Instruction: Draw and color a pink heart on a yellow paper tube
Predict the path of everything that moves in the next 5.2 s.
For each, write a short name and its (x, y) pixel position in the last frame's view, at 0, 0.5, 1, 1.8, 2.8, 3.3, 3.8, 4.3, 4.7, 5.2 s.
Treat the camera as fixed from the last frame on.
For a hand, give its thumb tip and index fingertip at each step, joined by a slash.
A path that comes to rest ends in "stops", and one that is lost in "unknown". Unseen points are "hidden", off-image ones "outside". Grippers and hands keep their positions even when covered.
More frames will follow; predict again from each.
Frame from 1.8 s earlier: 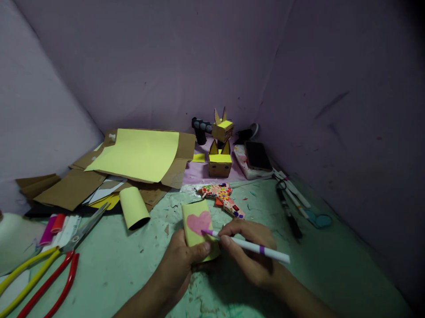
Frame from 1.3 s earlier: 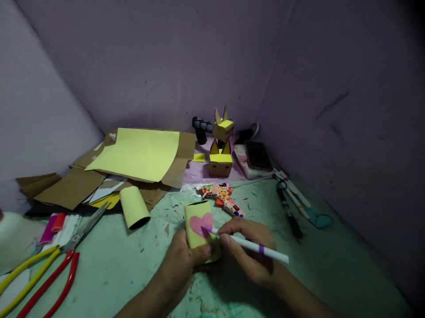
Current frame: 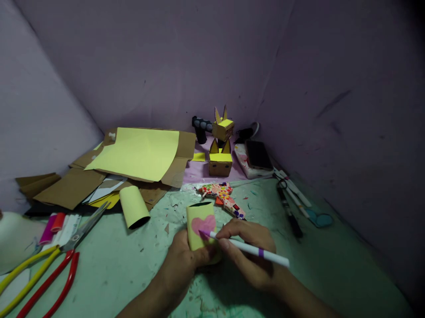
yellow paper tube with pink heart: (203, 232) (199, 230) (199, 231) (202, 232) (202, 233) (201, 232) (201, 233) (205, 229) (206, 219) (217, 221)
white marker with pink tip: (245, 247) (258, 241) (252, 239) (254, 240) (256, 238) (258, 239) (254, 237) (260, 218) (226, 224) (235, 226)
left hand: (223, 252)/(216, 238) (216, 242)/(209, 230) (218, 243)/(210, 231) (221, 248)/(217, 233) (221, 247)/(215, 232) (220, 245)/(214, 233) (219, 244)/(214, 232) (216, 242)/(215, 231) (224, 253)/(219, 210) (233, 264)/(223, 211)
right hand: (224, 241)/(218, 245) (233, 230)/(229, 232) (231, 230)/(226, 234) (232, 230)/(227, 235) (232, 227)/(227, 231) (233, 228)/(230, 234) (232, 227)/(228, 233) (240, 203)/(234, 196) (201, 244)/(215, 198) (210, 245)/(224, 194)

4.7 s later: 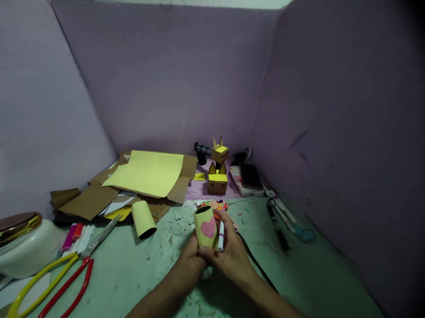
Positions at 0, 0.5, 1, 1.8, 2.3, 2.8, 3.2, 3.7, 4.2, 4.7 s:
yellow paper tube with pink heart: (206, 229) (213, 230) (210, 235) (208, 232) (240, 228) (244, 220) (247, 214) stops
plain yellow paper tube: (143, 219) (143, 219) (143, 219) (143, 219) (143, 219) (147, 220) (192, 233) (205, 246) (206, 240) (204, 242)
white marker with pink tip: (221, 232) (228, 233) (238, 235) (232, 221) (246, 208) (229, 217) (215, 225) (225, 227) (224, 226) (225, 222)
left hand: (219, 255)/(216, 222) (226, 264)/(219, 221) (220, 262)/(221, 242) (215, 260)/(206, 215) (172, 217)/(161, 202) (149, 211)/(132, 205) (194, 232)/(176, 205) (218, 253)/(211, 224) (208, 253)/(197, 220) (211, 250)/(210, 224)
right hand: (201, 248)/(213, 211) (208, 249)/(219, 207) (216, 244)/(220, 213) (214, 220)/(219, 223) (234, 215)/(237, 208) unknown

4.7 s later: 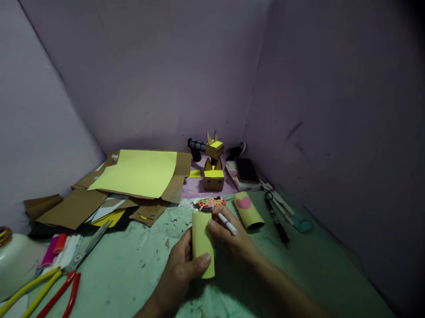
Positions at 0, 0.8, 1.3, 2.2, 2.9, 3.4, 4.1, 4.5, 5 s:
white marker with pink tip: (225, 221) (232, 231) (226, 229) (244, 235) (242, 228) (239, 230) (243, 231) (242, 232) (239, 231)
left hand: (212, 253)/(209, 224) (216, 258)/(213, 238) (214, 252)/(213, 242) (211, 246)/(207, 245) stops
right hand: (210, 223)/(215, 219) (205, 230)/(221, 228) (202, 236)/(216, 226) (226, 220)/(215, 228) (220, 222)/(218, 227) (217, 222)/(215, 226) (220, 222)/(218, 226) (218, 223)/(217, 226) (217, 222)/(215, 224)

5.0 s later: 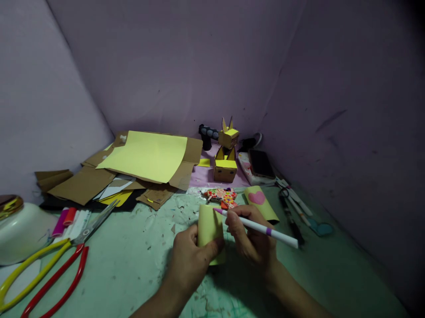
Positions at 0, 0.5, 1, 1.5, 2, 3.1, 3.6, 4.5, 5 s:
plain yellow paper tube: (211, 233) (211, 233) (212, 234) (208, 229) (208, 225) (207, 224) (207, 223) (207, 221) (205, 216)
white marker with pink tip: (256, 227) (255, 227) (259, 225) (249, 221) (263, 218) (252, 224) (247, 229) (258, 223) (278, 218)
left hand: (224, 241)/(217, 235) (224, 239)/(217, 232) (225, 241)/(218, 233) (221, 235)/(215, 231) (222, 241)/(214, 223) (219, 243)/(214, 225) (217, 245)/(214, 226) (219, 237)/(212, 220) (215, 236)/(211, 215)
right hand: (230, 214)/(228, 216) (229, 218)/(226, 223) (231, 214)/(230, 219) (230, 205)/(228, 199) (245, 199)/(235, 193) (221, 214)/(219, 221) (217, 221)/(214, 227) (232, 205)/(229, 197) (245, 202)/(235, 196)

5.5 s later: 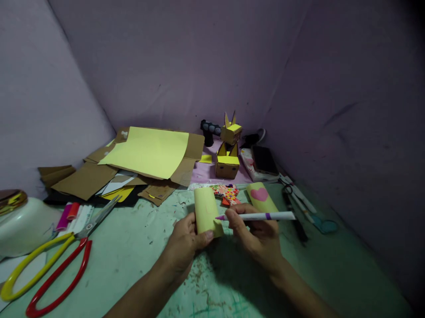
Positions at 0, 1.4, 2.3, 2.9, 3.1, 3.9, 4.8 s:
white marker with pink tip: (256, 216) (256, 216) (255, 216) (255, 217) (256, 217) (256, 209) (246, 220)
left hand: (220, 234)/(215, 212) (219, 236)/(213, 213) (219, 235)/(214, 214) (219, 236)/(213, 215) (218, 236)/(213, 215) (202, 230)/(211, 206) (216, 237)/(210, 211)
right hand: (229, 211)/(226, 218) (230, 209)/(228, 220) (230, 210)/(227, 221) (228, 212)/(225, 223) (231, 210)/(226, 219) (233, 202)/(239, 189) (223, 221)/(225, 203)

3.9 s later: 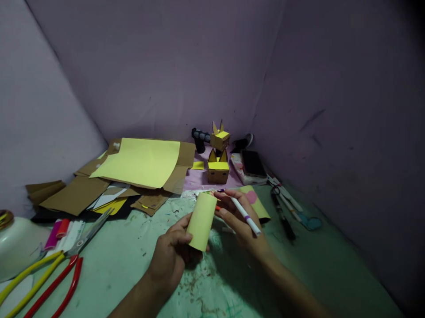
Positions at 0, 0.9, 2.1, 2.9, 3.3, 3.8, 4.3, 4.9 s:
plain yellow paper tube: (202, 222) (196, 224) (196, 226) stops
white marker with pink tip: (242, 213) (233, 224) (232, 225) (231, 226) (231, 226) (231, 228) stops
left hand: (193, 237)/(202, 213) (207, 244)/(201, 217) (206, 246)/(205, 221) stops
right hand: (220, 208)/(226, 195) (211, 227)/(213, 209) (209, 226)/(212, 210) stops

